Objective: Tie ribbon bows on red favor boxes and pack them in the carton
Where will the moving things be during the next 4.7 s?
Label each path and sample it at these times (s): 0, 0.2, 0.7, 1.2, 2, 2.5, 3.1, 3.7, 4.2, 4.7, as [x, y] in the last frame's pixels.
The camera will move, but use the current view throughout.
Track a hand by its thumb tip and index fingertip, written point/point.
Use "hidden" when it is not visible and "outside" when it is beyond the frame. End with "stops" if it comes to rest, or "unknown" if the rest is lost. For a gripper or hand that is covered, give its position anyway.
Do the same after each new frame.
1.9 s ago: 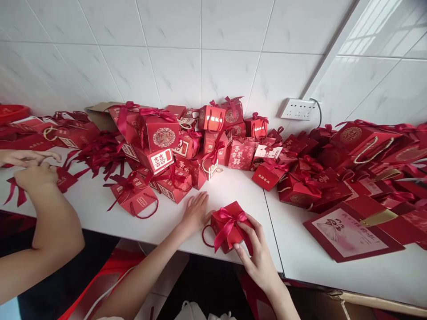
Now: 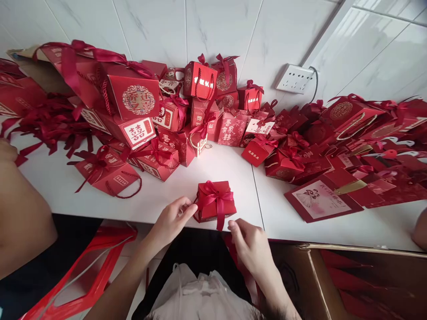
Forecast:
red favor box with cord handles: [216, 202] [216, 202] [216, 202] [216, 202] [199, 206] [200, 205] [198, 204] [205, 211] [204, 206] [204, 206]
crimson satin ribbon: [216, 196] [216, 197] [206, 198] [208, 165] [204, 204] [201, 210] [198, 207] [206, 210] stops
left hand: [195, 203]/[191, 213] [199, 206]/[194, 216] [141, 171]/[136, 180] [189, 137]/[210, 141] [194, 203]/[190, 196] [196, 197]/[196, 198] [195, 192]/[198, 196] [207, 201]/[204, 201] [205, 196]/[202, 199] [204, 193]/[202, 197]
right hand: [230, 220]/[230, 235] [217, 222]/[218, 235] [287, 190]/[286, 201] [271, 139]/[234, 139] [208, 195]/[201, 196] [202, 194]/[202, 197] [205, 193]/[204, 199] [209, 197]/[208, 204] [212, 197]/[210, 201] [212, 197]/[211, 201]

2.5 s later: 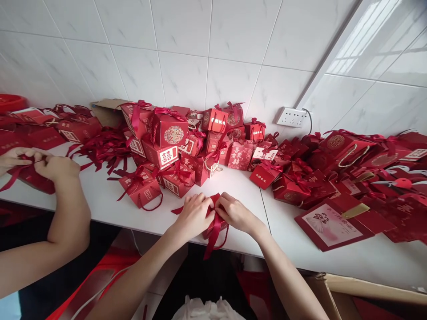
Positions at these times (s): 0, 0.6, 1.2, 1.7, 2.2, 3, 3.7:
crimson satin ribbon: [216, 222] [214, 220] [220, 223] [219, 221] [219, 223] [221, 222] [227, 221]
left hand: [211, 210]/[211, 211] [211, 206]/[213, 210] [221, 215]/[218, 215] [220, 210]/[217, 212] stops
right hand: [217, 208]/[216, 211] [219, 207]/[218, 212] [223, 211]/[222, 217] [226, 211]/[224, 215] [225, 211]/[225, 214] [227, 216]/[230, 217] [264, 208]/[260, 208]

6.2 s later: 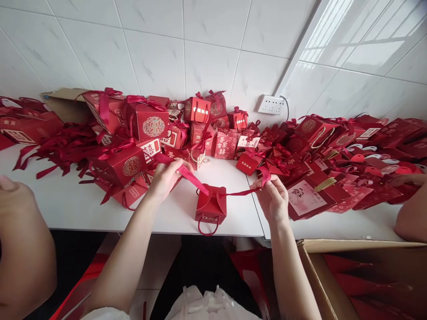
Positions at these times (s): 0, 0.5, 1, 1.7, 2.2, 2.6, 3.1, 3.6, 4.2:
crimson satin ribbon: [212, 192] [216, 192] [209, 189] [218, 173] [217, 164] [222, 161] [228, 150] [231, 149] [225, 150]
left hand: [183, 160]/[185, 171] [192, 168]/[186, 178] [190, 157]/[188, 170] [216, 159]/[216, 156] [205, 165]/[204, 163] [220, 156]/[222, 155] [217, 149]/[216, 152] [222, 151]/[224, 151] [231, 153]/[229, 153]
right hand: [267, 181]/[265, 184] [285, 187]/[284, 192] [242, 168]/[243, 169] [233, 162]/[233, 166] [236, 163]/[236, 166] [231, 158]/[232, 162] [236, 156]/[237, 159] [238, 154]/[238, 157] [230, 152]/[238, 147]

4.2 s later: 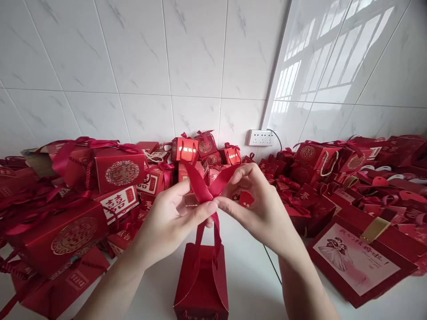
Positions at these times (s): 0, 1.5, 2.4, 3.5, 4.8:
red favor box with cord handles: [202, 283] [202, 283] [202, 283] [202, 283] [214, 302]
crimson satin ribbon: [208, 199] [205, 203] [209, 257] [213, 264] [214, 293]
left hand: [218, 204]/[216, 203] [218, 209]/[210, 203] [148, 256]/[142, 260] [192, 266]/[187, 280] [186, 299]/outside
right hand: [217, 201]/[228, 191] [211, 214]/[205, 200] [285, 244]/[289, 240] [236, 263]/[238, 267] [236, 288]/[247, 316]

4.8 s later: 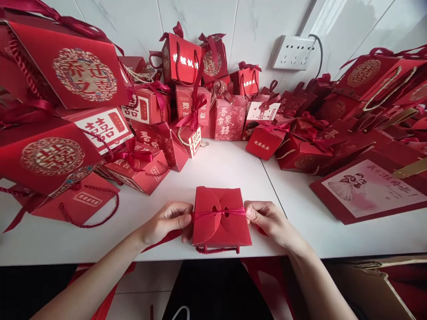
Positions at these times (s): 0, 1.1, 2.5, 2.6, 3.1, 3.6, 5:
red favor box with cord handles: [221, 218] [220, 223] [216, 248] [218, 245] [220, 248] [229, 250] [229, 245]
crimson satin ribbon: [221, 212] [221, 210] [218, 233] [219, 228] [221, 230] [227, 227] [226, 226]
left hand: [194, 215]/[189, 233] [198, 221]/[188, 229] [189, 238]/[169, 251] [189, 240]/[167, 253] [192, 241]/[176, 258] [199, 250]/[189, 265] [192, 239]/[185, 253]
right hand: [243, 208]/[250, 226] [246, 222]/[255, 227] [249, 240]/[260, 239] [252, 242]/[263, 241] [251, 239]/[262, 240] [254, 230]/[256, 241] [264, 226]/[260, 240]

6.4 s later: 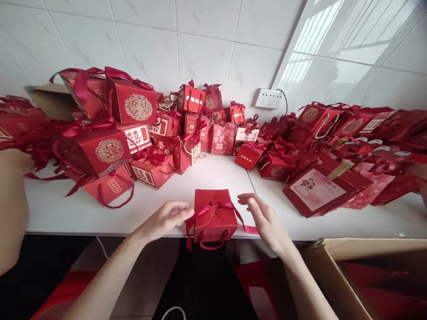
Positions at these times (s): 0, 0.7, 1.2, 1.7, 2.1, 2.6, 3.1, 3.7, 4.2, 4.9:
crimson satin ribbon: [216, 205] [216, 208] [215, 205] [223, 172] [218, 207] [216, 211] [216, 210] [210, 202] stops
left hand: [194, 209]/[182, 223] [189, 202]/[174, 217] [182, 175]/[174, 193] [201, 135]/[226, 131] [158, 149]/[148, 179] [199, 214]/[185, 224] [197, 208]/[183, 218] [201, 209]/[201, 207] [196, 211]/[203, 206] [200, 195]/[189, 205]
right hand: [244, 199]/[235, 205] [244, 204]/[250, 216] [270, 167]/[255, 174] [288, 141]/[238, 143] [303, 161]/[295, 202] [229, 212]/[242, 224] [240, 218]/[243, 225] [214, 200]/[203, 202] [214, 200]/[213, 195] [213, 199]/[209, 200]

